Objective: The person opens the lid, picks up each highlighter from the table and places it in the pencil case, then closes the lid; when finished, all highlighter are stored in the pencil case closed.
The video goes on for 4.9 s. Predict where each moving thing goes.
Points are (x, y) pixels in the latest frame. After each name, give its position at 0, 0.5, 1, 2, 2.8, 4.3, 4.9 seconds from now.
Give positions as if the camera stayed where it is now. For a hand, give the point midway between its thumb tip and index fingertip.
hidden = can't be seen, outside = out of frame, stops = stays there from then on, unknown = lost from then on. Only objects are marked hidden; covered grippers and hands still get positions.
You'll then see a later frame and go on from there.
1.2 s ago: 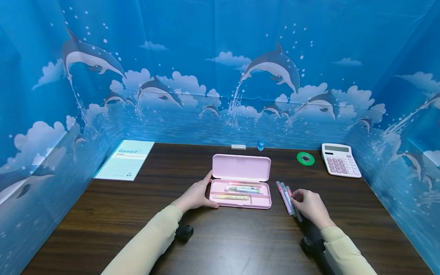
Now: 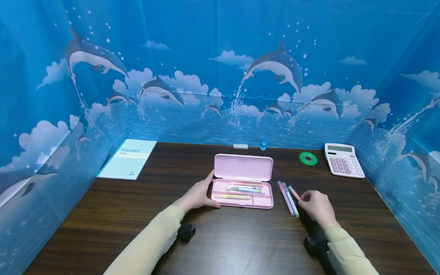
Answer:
orange highlighter: (298, 197) (292, 193) (272, 191) (232, 196) (234, 200) stops
right hand: (297, 202) (290, 197) (270, 194) (231, 197) (238, 195) (288, 199) (291, 201)

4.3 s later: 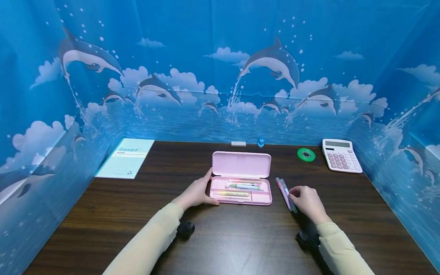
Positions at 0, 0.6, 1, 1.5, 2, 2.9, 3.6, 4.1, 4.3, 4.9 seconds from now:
green and white highlighter: (289, 196) (291, 196) (290, 196) (292, 191) (279, 188) (244, 187) (231, 193) stops
right hand: (285, 195) (289, 197) (288, 197) (291, 195) (278, 191) (241, 189) (227, 192) (244, 187) (255, 187) (280, 193)

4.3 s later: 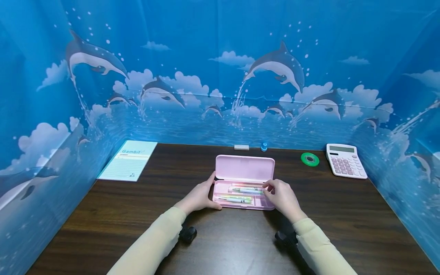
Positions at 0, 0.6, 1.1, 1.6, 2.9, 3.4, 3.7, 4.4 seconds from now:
pink-purple highlighter: (288, 199) (288, 199) (288, 200) (289, 198) (266, 191) (248, 191) (239, 194) (235, 196)
right hand: (258, 191) (284, 198) (285, 200) (286, 202) (265, 195) (246, 195) (238, 195) (241, 192)

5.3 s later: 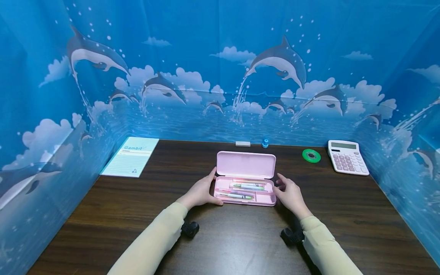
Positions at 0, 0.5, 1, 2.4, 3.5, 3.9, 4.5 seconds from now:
pink pencil case: (245, 179) (246, 178) (246, 179) (245, 189) stops
right hand: (271, 180) (269, 180) (268, 180) (267, 180) (266, 188) (265, 189) unknown

